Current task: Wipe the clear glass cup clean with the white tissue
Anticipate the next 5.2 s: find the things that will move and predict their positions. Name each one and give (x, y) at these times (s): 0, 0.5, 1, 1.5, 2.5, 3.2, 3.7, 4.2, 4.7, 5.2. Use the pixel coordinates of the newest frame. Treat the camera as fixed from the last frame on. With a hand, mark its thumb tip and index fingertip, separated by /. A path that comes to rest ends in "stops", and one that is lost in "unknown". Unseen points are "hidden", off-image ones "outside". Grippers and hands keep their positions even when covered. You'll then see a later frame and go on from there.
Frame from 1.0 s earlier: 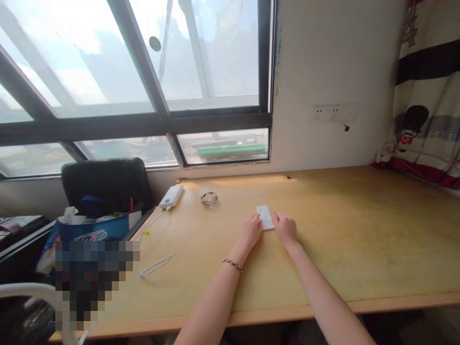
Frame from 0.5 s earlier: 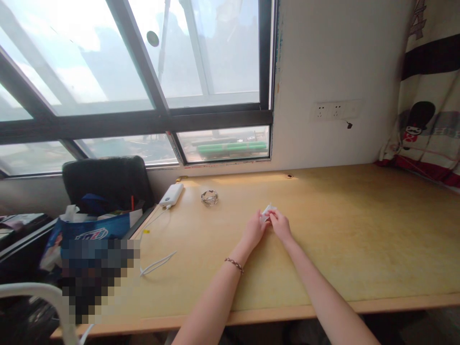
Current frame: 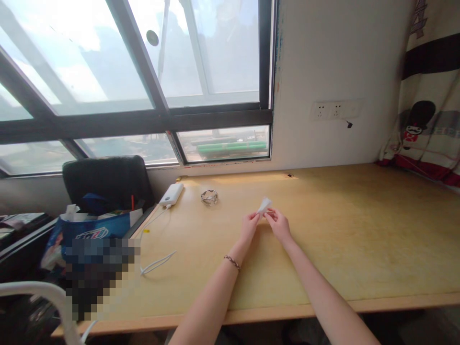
white tissue: (264, 207) (272, 206) (271, 209) (271, 213) (271, 211) (270, 217) (268, 216) (263, 206) (265, 210) (265, 203)
clear glass cup: (209, 196) (209, 196) (209, 196) (209, 196) (243, 201) (265, 213) (255, 212) (260, 218) (255, 211) (259, 215)
left hand: (262, 215)/(265, 215) (268, 215)/(273, 215) (265, 214)/(270, 214) (257, 211)/(259, 210) (245, 211)/(247, 208) (267, 218)/(258, 211) (258, 212)/(251, 213) (248, 209)/(263, 211) (264, 217)/(252, 209) (262, 215)/(258, 208)
right hand: (266, 214)/(267, 210) (269, 213)/(269, 212) (275, 213)/(274, 213) (272, 214)/(272, 209) (276, 210)/(275, 207) (273, 211)/(268, 210) (273, 215)/(268, 212) (272, 213)/(266, 211) (268, 217)/(267, 207) (272, 214)/(269, 206)

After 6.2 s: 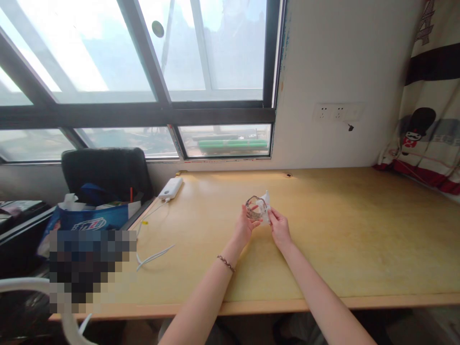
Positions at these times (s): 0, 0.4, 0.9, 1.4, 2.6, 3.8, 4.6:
white tissue: (266, 207) (264, 210) (266, 207) (266, 206) (257, 203) (264, 204) hidden
clear glass cup: (256, 209) (253, 207) (254, 207) (256, 210) (260, 219) (256, 215) (261, 220)
left hand: (245, 205)/(252, 202) (256, 213)/(258, 205) (249, 206)/(257, 205) (247, 205)/(261, 207) (248, 208)/(268, 219) (248, 206)/(261, 215) (249, 208)/(268, 216)

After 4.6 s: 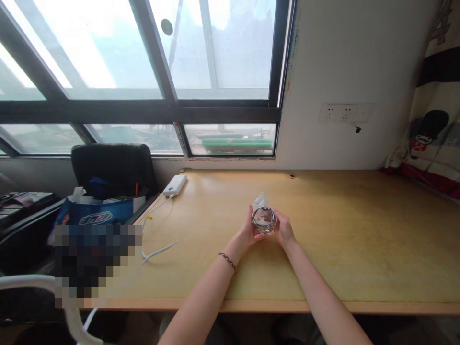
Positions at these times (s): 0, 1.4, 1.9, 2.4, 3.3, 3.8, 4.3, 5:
white tissue: hidden (266, 200) (264, 212) (264, 202) (262, 207) (265, 206) (260, 210) (262, 211)
clear glass cup: (264, 219) (258, 205) (254, 208) (263, 211) (259, 216) (252, 209) (251, 207) (262, 211)
left hand: (252, 207)/(271, 216) (262, 214)/(254, 200) (265, 217)/(246, 201) (271, 223)/(256, 204) (253, 207)/(264, 215) (244, 205)/(260, 210) (258, 210)/(256, 206) (271, 223)/(257, 200)

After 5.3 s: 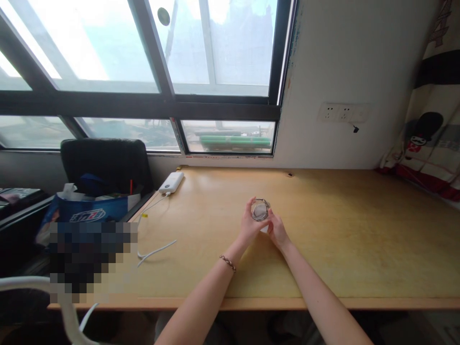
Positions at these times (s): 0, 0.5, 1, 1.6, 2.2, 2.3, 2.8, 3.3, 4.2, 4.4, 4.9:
white tissue: (262, 215) (259, 212) (258, 206) (245, 201) (253, 214) (254, 213) (254, 208) (258, 221) (250, 206) (258, 221) (247, 203)
clear glass cup: (259, 210) (260, 210) (267, 207) (265, 212) (263, 216) (264, 216) (262, 221) (265, 212) (263, 209) (265, 209) (259, 212)
left hand: (271, 221)/(257, 198) (271, 222)/(251, 196) (251, 203)/(262, 203) (248, 205)/(249, 202) (254, 207)/(255, 210) (254, 207)/(255, 207) (256, 214)/(259, 214) (260, 211)/(258, 222) (256, 210)/(258, 215) (259, 211)/(258, 222) (253, 209)/(252, 215)
right hand: (271, 209)/(259, 208) (271, 209)/(262, 209) (277, 207)/(270, 206) (276, 208)/(270, 209) (273, 210)/(267, 211) (274, 209)/(268, 210) (263, 216)/(264, 218) (266, 215)/(270, 208) (258, 219)/(265, 210) (259, 218)/(267, 208) (262, 215)/(262, 207)

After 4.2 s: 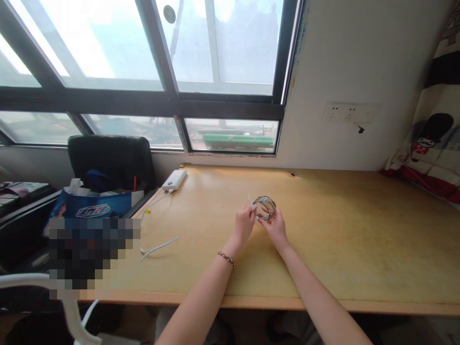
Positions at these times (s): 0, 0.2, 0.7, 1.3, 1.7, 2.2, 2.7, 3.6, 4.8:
white tissue: (252, 205) (259, 221) (249, 202) (258, 222) (249, 202) (261, 226) (250, 205) (248, 201) (253, 202)
left hand: (258, 209)/(259, 214) (261, 210)/(259, 221) (255, 208)/(254, 214) (259, 210)/(257, 221) (252, 208)/(253, 215) (263, 211)/(263, 223) (253, 207)/(253, 214) stops
right hand: (260, 219)/(267, 210) (261, 218)/(268, 208) (264, 214)/(264, 207) (261, 217)/(268, 209) (260, 219)/(266, 209) (264, 216)/(272, 207) (261, 217)/(265, 208) (267, 213)/(269, 210) (270, 212)/(270, 215)

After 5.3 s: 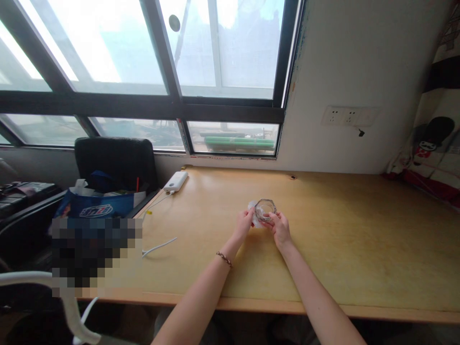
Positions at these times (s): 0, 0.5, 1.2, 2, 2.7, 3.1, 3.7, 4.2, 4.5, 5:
white tissue: (254, 213) (260, 202) (260, 203) (259, 208) (259, 206) (261, 206) (259, 211) (266, 220) (260, 220) (261, 216)
left hand: (255, 208)/(257, 218) (254, 212)/(260, 204) (259, 214)/(266, 210) (267, 220)/(267, 225) (265, 218)/(266, 226) (263, 220)/(266, 224) (272, 223)/(273, 226) (262, 215)/(261, 205) (260, 219)/(260, 214) (257, 210)/(263, 208)
right hand: (271, 213)/(272, 213) (272, 212)/(274, 213) (272, 211)/(274, 215) (272, 213)/(275, 215) (272, 212)/(271, 212) (272, 213)/(269, 218) (273, 213)/(272, 218) (272, 213)/(270, 211) (269, 215)/(268, 209) (265, 217)/(269, 204)

